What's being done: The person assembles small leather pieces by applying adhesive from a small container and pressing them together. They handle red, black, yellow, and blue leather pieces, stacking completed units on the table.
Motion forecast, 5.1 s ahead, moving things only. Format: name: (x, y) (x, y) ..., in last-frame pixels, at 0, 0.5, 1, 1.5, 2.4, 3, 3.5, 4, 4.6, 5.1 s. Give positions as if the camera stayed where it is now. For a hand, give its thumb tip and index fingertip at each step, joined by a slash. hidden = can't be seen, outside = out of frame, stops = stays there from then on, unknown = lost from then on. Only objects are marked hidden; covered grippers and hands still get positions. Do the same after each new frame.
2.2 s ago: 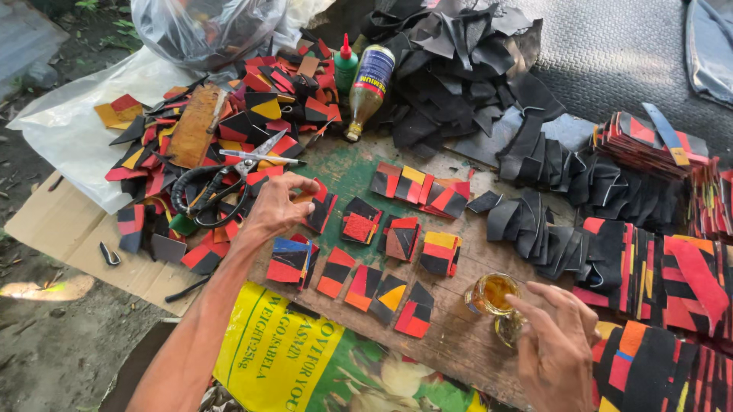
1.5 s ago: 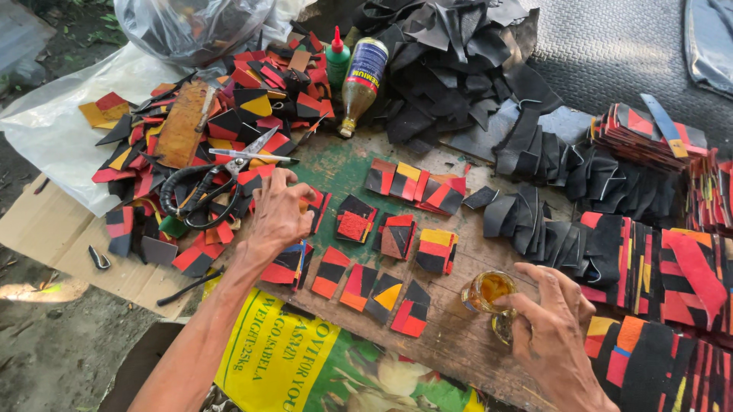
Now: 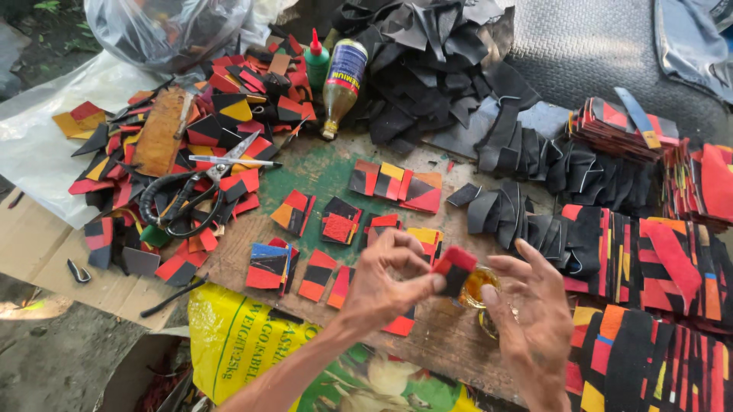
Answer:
red and black leather piece: (454, 271) (457, 330) (437, 310) (434, 308) (420, 289) (425, 292) (416, 282) (291, 204) (293, 214) (287, 210)
left hand: (439, 284)/(428, 277) (435, 320)/(430, 305) (433, 314)/(436, 290) (434, 316)/(435, 287) (419, 296)/(418, 269) (424, 302)/(422, 274) (415, 291)/(413, 264) (295, 212)/(295, 189) (291, 223)/(293, 206) (290, 219)/(294, 202)
right hand: (488, 289)/(521, 247) (464, 296)/(478, 244) (457, 325)/(472, 289) (455, 329)/(463, 291) (453, 356)/(448, 315) (463, 341)/(454, 292) (464, 353)/(452, 304) (522, 331)/(524, 290) (503, 323)/(503, 288) (506, 314)/(477, 283)

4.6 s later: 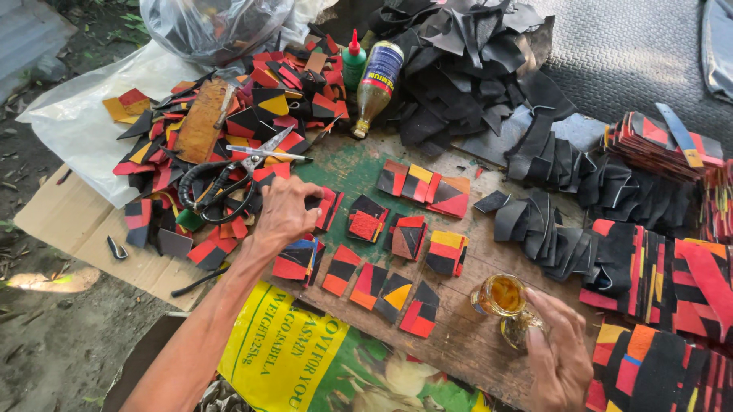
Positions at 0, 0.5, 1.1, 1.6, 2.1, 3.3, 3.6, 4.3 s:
brown, black and red leather piece: (392, 177) (392, 177) (392, 177) (392, 177) (392, 177) (421, 257) (453, 298) (455, 303)
left hand: (316, 215)/(319, 198) (315, 211)/(320, 195) (286, 164)/(289, 151) (282, 153)/(283, 154) (388, 184)/(392, 151) (405, 266)/(413, 250) (443, 297)/(444, 262) (454, 314)/(460, 280)
right hand: (529, 329)/(531, 293) (530, 321)/(502, 287) (538, 331)/(508, 304) (527, 327)/(506, 308) (515, 324)/(505, 307) (507, 320)/(518, 295) (465, 335)/(489, 287) (461, 340)/(482, 289)

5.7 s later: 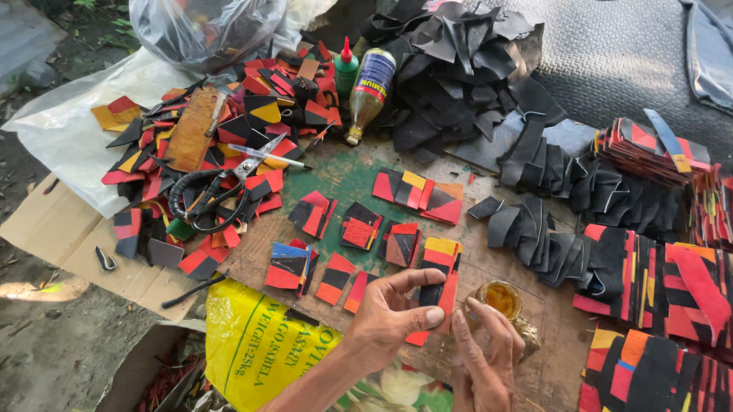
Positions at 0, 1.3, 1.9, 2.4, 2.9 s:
brown, black and red leather piece: (438, 301) (358, 175) stops
yellow-topped black and red leather piece: (411, 190) (411, 190) (411, 190) (419, 184) (418, 247)
left hand: (436, 315)/(440, 278) (355, 175)/(364, 167) (409, 195)/(413, 162) (408, 191)/(414, 167) (418, 258)/(410, 248)
right hand: (460, 353)/(455, 313) (523, 328)/(500, 312) (522, 324)/(506, 308) (522, 325)/(506, 308) (508, 323)/(507, 307)

